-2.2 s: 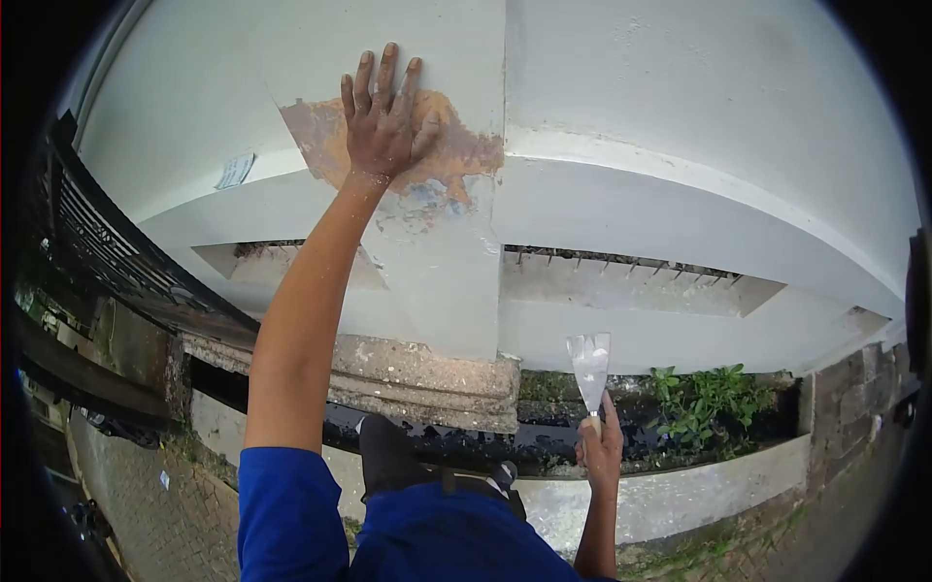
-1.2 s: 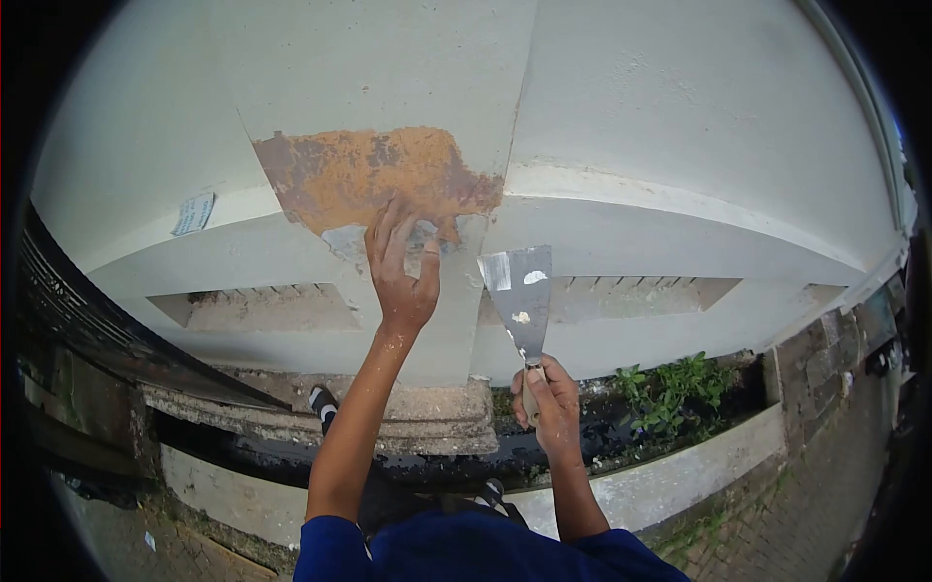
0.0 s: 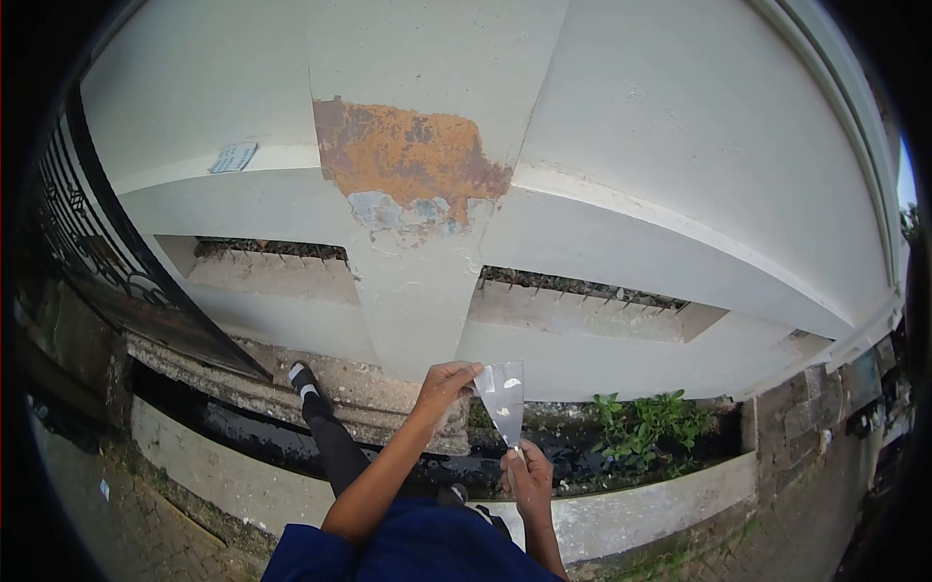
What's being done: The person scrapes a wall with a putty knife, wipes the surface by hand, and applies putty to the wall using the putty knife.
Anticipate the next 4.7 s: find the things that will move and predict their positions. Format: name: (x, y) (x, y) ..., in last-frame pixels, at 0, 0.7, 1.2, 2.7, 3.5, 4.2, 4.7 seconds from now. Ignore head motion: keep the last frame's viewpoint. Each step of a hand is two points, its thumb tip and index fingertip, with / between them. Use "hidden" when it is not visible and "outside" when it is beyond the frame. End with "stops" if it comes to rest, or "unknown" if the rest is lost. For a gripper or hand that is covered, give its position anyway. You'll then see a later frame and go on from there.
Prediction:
metal putty knife with pale handle: (507, 415) (508, 419) (455, 410) (521, 324) (495, 294) (500, 231) (499, 233)
left hand: (476, 366)/(484, 375) (471, 398)/(484, 399) (424, 379)/(432, 384) (499, 271)/(505, 266) (441, 223)/(431, 230) (479, 224)/(486, 196) (479, 219)/(486, 198)
right hand: (512, 453)/(508, 443) (515, 452)/(502, 451) (467, 445)/(464, 451) (513, 367)/(506, 361) (488, 329)/(475, 321) (495, 265)/(479, 259) (497, 269)/(479, 257)

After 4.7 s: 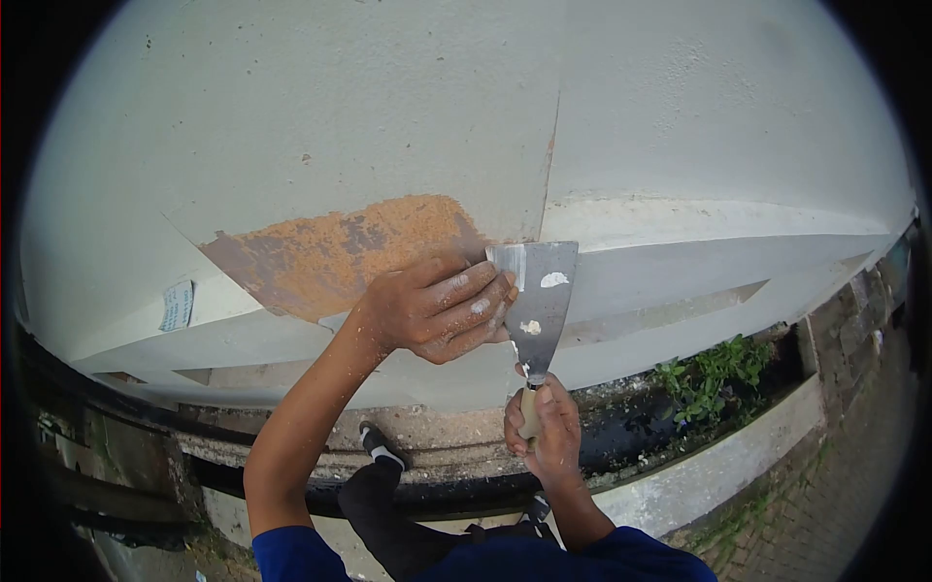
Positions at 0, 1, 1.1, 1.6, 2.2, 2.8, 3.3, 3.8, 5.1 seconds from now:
right hand: (545, 388)/(515, 367) (543, 380)/(508, 363) (543, 379)/(508, 362) (548, 379)/(514, 362) (557, 375)/(523, 361) (557, 375)/(526, 361) (548, 373)/(517, 358) stops

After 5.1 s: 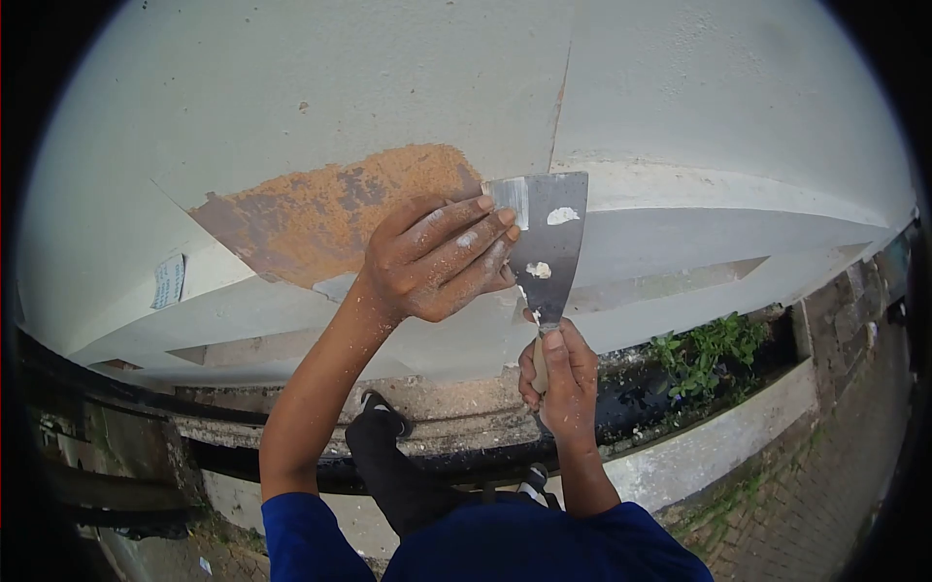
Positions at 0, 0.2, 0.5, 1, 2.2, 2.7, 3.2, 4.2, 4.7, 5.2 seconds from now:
left hand: (509, 273)/(510, 246) (507, 278)/(516, 250) (508, 271)/(509, 246) (498, 272)/(501, 245) (486, 264)/(487, 232) (494, 278)/(500, 246) (497, 262)/(500, 232) (501, 281)/(504, 250) (503, 265)/(507, 232) (504, 269)/(510, 239)
right hand: (553, 329)/(523, 317) (551, 337)/(523, 326) (550, 336)/(520, 321) (543, 340)/(512, 329) (537, 327)/(502, 321) (540, 338)/(507, 331) (548, 325)/(517, 320) (543, 341)/(512, 332) (547, 327)/(515, 318) (549, 331)/(518, 325)

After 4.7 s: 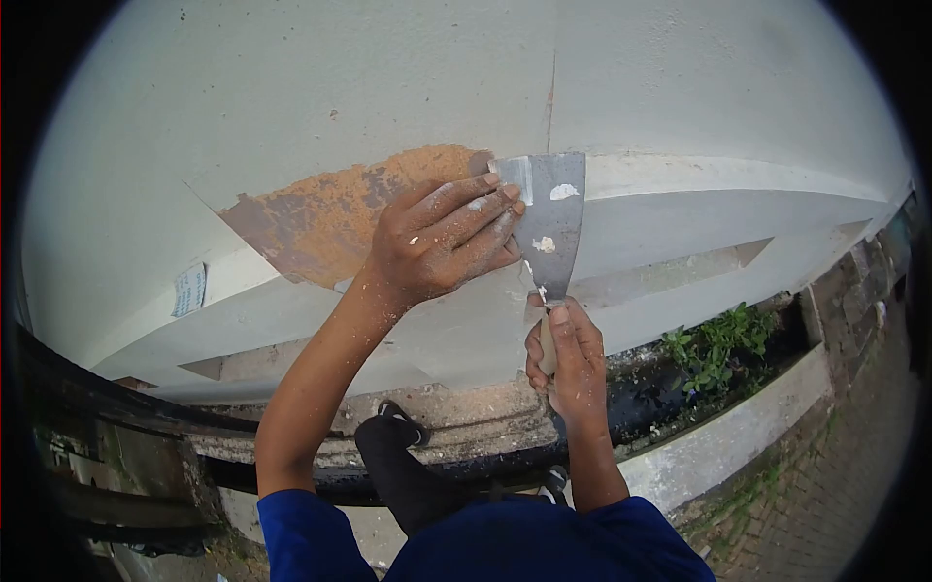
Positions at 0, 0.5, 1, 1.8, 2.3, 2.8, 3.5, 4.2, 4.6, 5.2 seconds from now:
metal putty knife with pale handle: (549, 256) (551, 263) (548, 276) (550, 233) (533, 266) (538, 260) (539, 241) (546, 255) stops
left hand: (513, 250)/(514, 219) (513, 255)/(517, 226) (515, 264)/(519, 234) (508, 224)/(509, 185) (495, 249)/(497, 216) (499, 251)/(500, 221) (502, 230)/(501, 196) (509, 250)/(510, 216) (507, 246)/(510, 218) (505, 240)/(512, 211)
right hand: (556, 304)/(527, 301) (558, 309)/(529, 308) (555, 317)/(525, 315) (558, 284)/(526, 281) (542, 311)/(511, 311) (546, 310)/(516, 310) (550, 289)/(518, 290) (554, 305)/(523, 309) stops

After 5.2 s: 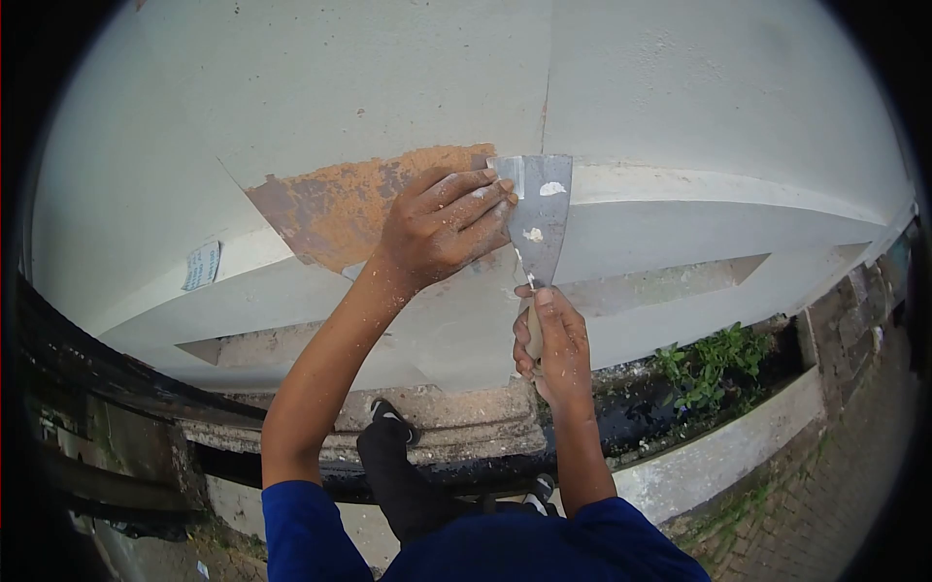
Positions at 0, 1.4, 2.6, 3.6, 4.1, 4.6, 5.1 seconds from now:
metal putty knife with pale handle: (537, 246) (611, 508) (563, 331) (549, 267) stops
left hand: (500, 233)/(507, 207) (535, 375)/(550, 355) (533, 322)/(556, 298) (507, 240)/(513, 234) (513, 234)/(506, 236) (510, 236)/(510, 233) (509, 242)/(511, 230)
right hand: (544, 288)/(515, 296) (608, 517)/(602, 524) (578, 372)/(548, 359) (562, 319)/(535, 305) (554, 321)/(536, 297) (554, 317)/(534, 298) (550, 324)/(537, 295)

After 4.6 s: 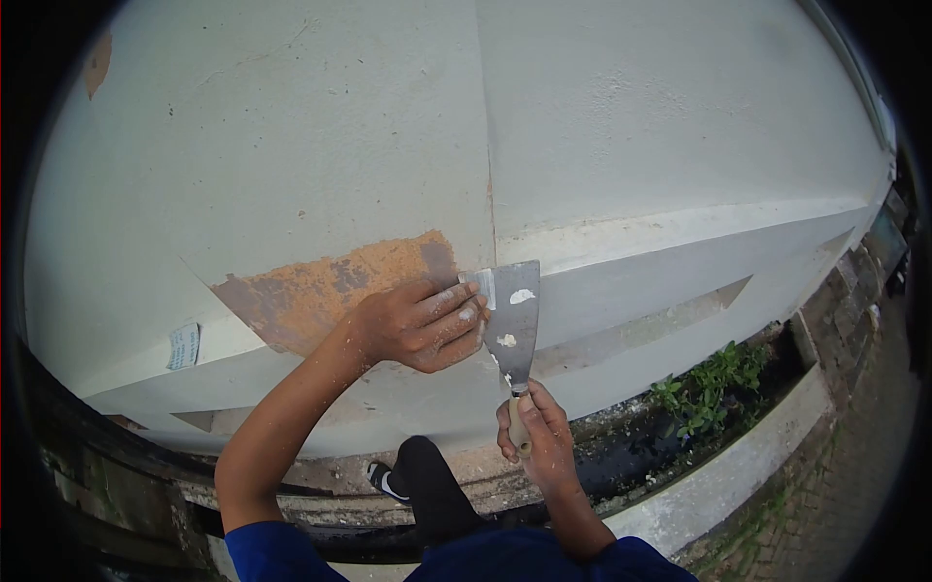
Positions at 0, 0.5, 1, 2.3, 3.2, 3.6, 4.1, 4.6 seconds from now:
metal putty knife with pale handle: (511, 349) (509, 350) (508, 348) (508, 338) (510, 341) (510, 345) (511, 340) (510, 322)
left hand: (471, 320)/(470, 318) (471, 327)/(471, 316) (473, 330)/(469, 323) (471, 319)/(469, 315) (471, 328)/(472, 311) (471, 320)/(466, 320) (473, 325)/(472, 309) (470, 314)/(471, 292)
right hand: (524, 395)/(505, 375) (521, 402)/(508, 371) (515, 394)/(508, 360) (517, 381)/(500, 356) (523, 385)/(504, 361) (522, 388)/(506, 364) (521, 384)/(501, 363) (523, 374)/(504, 352)

